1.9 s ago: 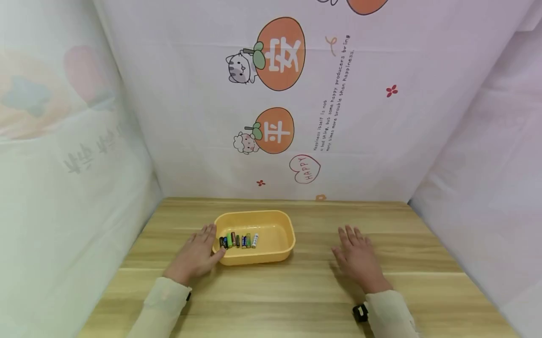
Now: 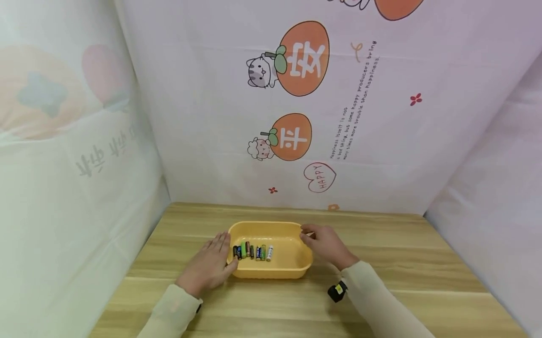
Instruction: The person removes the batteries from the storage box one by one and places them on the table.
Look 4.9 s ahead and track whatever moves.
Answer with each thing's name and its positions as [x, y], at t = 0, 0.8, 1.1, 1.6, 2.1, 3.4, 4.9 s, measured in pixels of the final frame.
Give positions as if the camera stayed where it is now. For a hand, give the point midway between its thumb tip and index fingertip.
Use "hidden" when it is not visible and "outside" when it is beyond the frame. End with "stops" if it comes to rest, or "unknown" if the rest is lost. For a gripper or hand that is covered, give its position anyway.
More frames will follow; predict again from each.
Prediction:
white battery: [270, 253] [270, 253] [270, 253] [273, 255] [272, 252] [272, 243] [287, 235]
right hand: [305, 232] [288, 240] [287, 249] [276, 253] [276, 254] [275, 240] [290, 232]

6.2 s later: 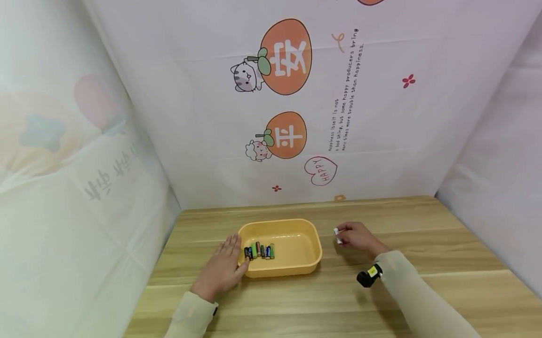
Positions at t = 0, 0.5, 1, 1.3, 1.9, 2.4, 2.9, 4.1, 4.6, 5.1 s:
white battery: [338, 236] [344, 240] [348, 242] stops
right hand: [341, 233] [349, 238] [353, 240] [353, 240] [353, 241] [354, 241] [357, 240] [332, 217] [317, 218] [303, 225]

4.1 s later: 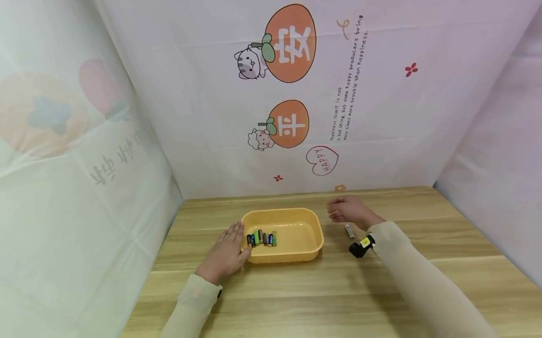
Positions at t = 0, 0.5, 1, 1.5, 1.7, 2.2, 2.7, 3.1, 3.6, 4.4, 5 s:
right hand: [333, 207] [319, 208] [306, 214] [293, 218] [290, 219] [282, 225] [276, 229] [277, 233] [275, 236] [279, 239] [279, 233]

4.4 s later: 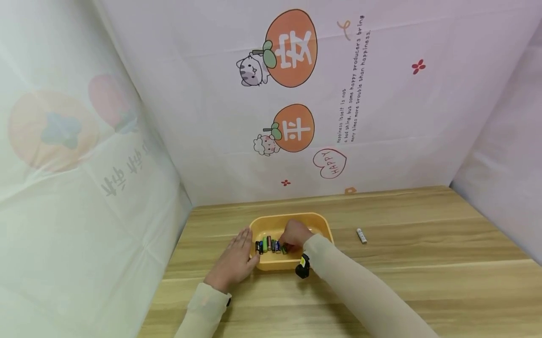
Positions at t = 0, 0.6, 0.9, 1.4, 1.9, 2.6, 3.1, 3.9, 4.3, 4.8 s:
green and gold battery: [285, 248] [285, 245] [285, 244] [285, 239] [288, 239] [295, 234] [299, 233] [308, 230] [313, 229] [320, 228]
right hand: [288, 244] [287, 238] [287, 237] [287, 233] [291, 233] [297, 229] [301, 226] [309, 224] [315, 224] [322, 222]

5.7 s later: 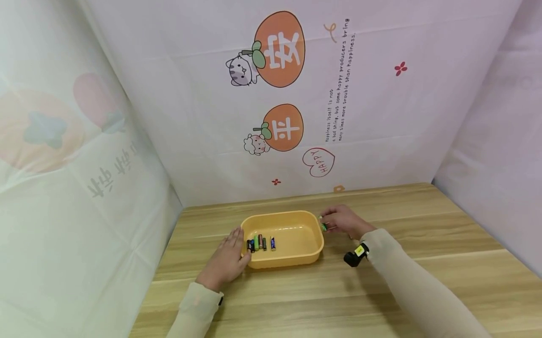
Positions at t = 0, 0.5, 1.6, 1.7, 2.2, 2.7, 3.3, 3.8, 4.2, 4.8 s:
green and gold battery: [323, 224] [331, 226] [350, 229] [351, 229] [353, 230] stops
right hand: [326, 218] [335, 219] [352, 224] [353, 224] [355, 224] [356, 226] stops

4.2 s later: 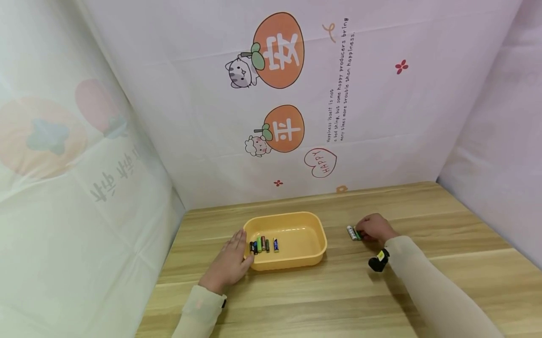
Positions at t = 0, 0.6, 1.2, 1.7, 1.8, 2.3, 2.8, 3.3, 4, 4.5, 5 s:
right hand: [362, 229] [363, 227] [351, 215] [340, 209] [338, 208] [324, 207] [312, 212] [302, 216] [291, 223] [286, 227] [281, 233]

